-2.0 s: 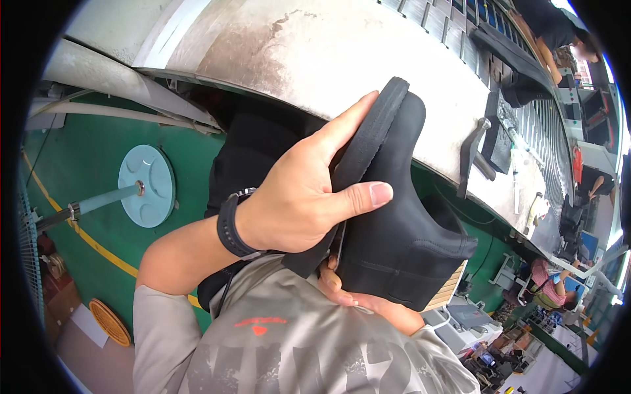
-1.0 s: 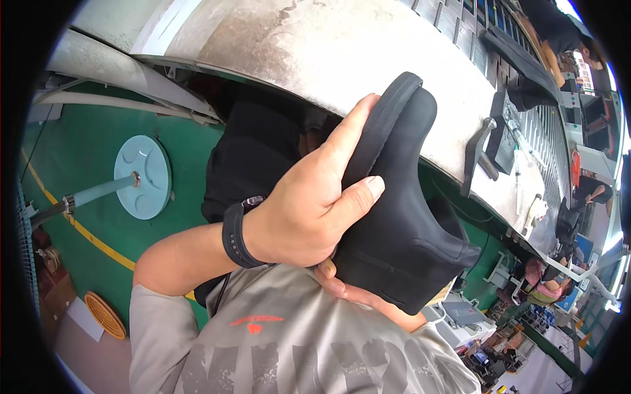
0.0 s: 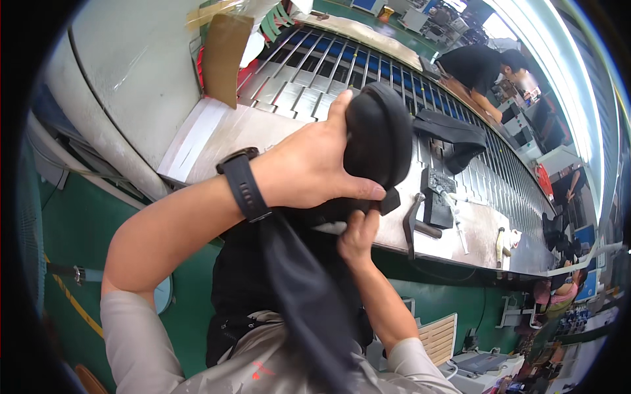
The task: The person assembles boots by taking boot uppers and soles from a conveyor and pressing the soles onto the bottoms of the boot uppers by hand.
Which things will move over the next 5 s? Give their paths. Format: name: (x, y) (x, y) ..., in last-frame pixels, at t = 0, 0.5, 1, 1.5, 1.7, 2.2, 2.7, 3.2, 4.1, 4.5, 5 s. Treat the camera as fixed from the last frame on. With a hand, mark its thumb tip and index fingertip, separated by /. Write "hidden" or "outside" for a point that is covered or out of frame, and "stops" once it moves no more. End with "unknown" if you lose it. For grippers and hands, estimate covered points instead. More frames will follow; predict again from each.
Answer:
black leather boot upper: (330, 209) (351, 163) (349, 160) (353, 159) (353, 162) (356, 163) (361, 159) (352, 145) (342, 152) (313, 234) (318, 241)
black rubber boot sole: (399, 163) (386, 150) (382, 149) (388, 151) (386, 154) (389, 150) (384, 152) (377, 130) (365, 132) (366, 207) (368, 203)
left hand: (376, 191)/(343, 96) (358, 179)/(343, 117) (353, 179)/(340, 119) (353, 178)/(345, 120) (353, 179)/(343, 123) (354, 180)/(345, 120) (355, 179)/(344, 119) (354, 170)/(337, 124) (345, 159)/(334, 119) (351, 202)/(343, 180) (350, 201)/(340, 173)
right hand: (351, 209)/(363, 187) (394, 158)/(416, 135) (379, 125)/(390, 96) (390, 136)/(387, 102) (371, 125)/(382, 97) (382, 124)/(379, 102) (382, 123)/(387, 117) (364, 132)/(390, 104) (359, 138)/(375, 108) (385, 102)/(344, 128) (355, 113)/(349, 132)

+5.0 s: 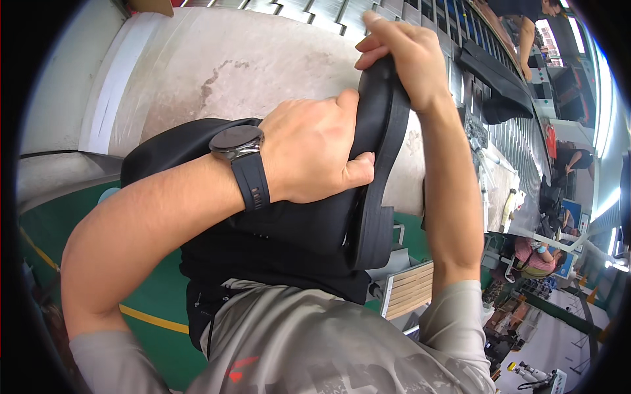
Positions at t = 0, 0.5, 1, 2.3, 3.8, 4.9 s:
black leather boot upper: (306, 217) (305, 216) (305, 217) (370, 142) (323, 99) (331, 96)
black rubber boot sole: (385, 163) (388, 172) (384, 175) (436, 141) (412, 109) (421, 96)
left hand: (357, 155)/(342, 104) (359, 157)/(342, 107) (355, 158)/(343, 105) (464, 133)/(423, 29) (413, 44)/(337, 0) (441, 76)/(362, 4)
right hand: (378, 13)/(361, 41) (385, 45)/(368, 46) (399, 46)/(399, 43) (537, 78)/(496, 25) (361, 166)/(407, 106) (381, 161)/(415, 84)

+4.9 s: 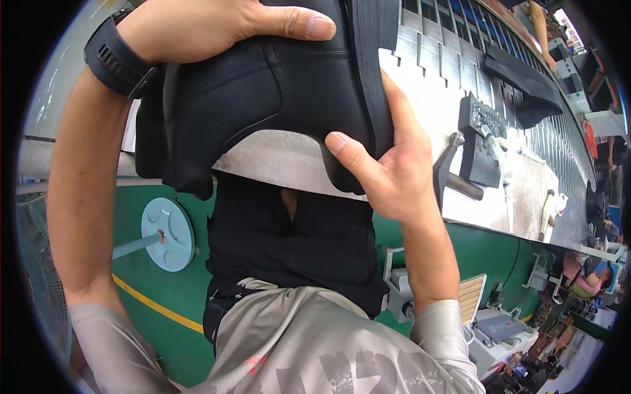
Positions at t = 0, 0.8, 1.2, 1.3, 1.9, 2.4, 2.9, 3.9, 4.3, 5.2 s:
black leather boot upper: (276, 89) (289, 100) (291, 95) (291, 94) (294, 108) (343, 149) (369, 200) (320, 244) (353, 213) (368, 202)
black rubber boot sole: (371, 74) (395, 86) (394, 87) (396, 88) (410, 87) (442, 102) (476, 132) (400, 267) (435, 235) (441, 227)
left hand: (347, 42)/(290, 15) (365, 70)/outside (385, 79)/outside (406, 92)/outside (356, 78)/outside (375, 131)/(328, 5) (392, 171)/(377, 37) (309, 311)/(331, 276) (361, 303)/(391, 263) (369, 289)/(414, 247)
right hand: (338, 139)/(371, 67) (463, 0)/outside (470, 7)/outside (471, 1)/outside outside (471, 7)/outside (501, 49)/(472, 24) (422, 357)/(424, 326) (419, 380)/(495, 316) (454, 268)/(476, 232)

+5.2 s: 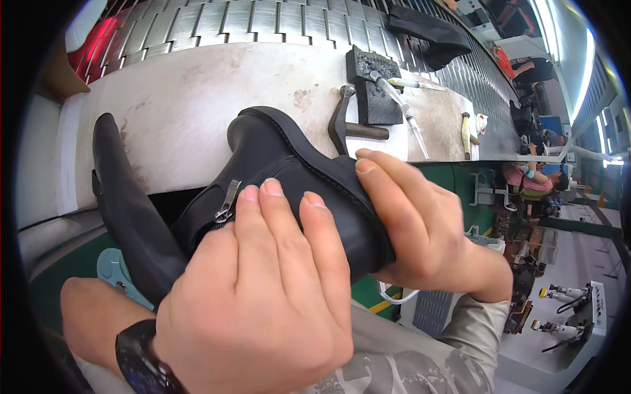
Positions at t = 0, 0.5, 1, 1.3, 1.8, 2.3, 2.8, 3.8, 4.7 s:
black leather boot upper: (258, 172) (186, 140) (172, 151) (174, 143) (173, 142) (173, 144) (182, 145) (184, 143) (165, 136)
black rubber boot sole: (337, 172) (254, 155) (238, 154) (241, 153) (233, 161) (228, 161) (243, 156) (254, 138) (261, 140)
left hand: (285, 245)/(304, 195) (191, 206)/(200, 172) (243, 216)/(198, 165) (238, 214)/(197, 159) (235, 217)/(198, 159) (226, 215)/(203, 163) (225, 221)/(202, 169) (250, 223)/(205, 155) (257, 174)/(222, 97)
right hand: (366, 204)/(370, 166) (251, 234)/(244, 197) (269, 198)/(247, 171) (254, 170)/(229, 160) (258, 176)/(233, 169) (256, 171)/(221, 153) (275, 153)/(247, 133) (282, 130)/(302, 103) (261, 128)/(278, 137)

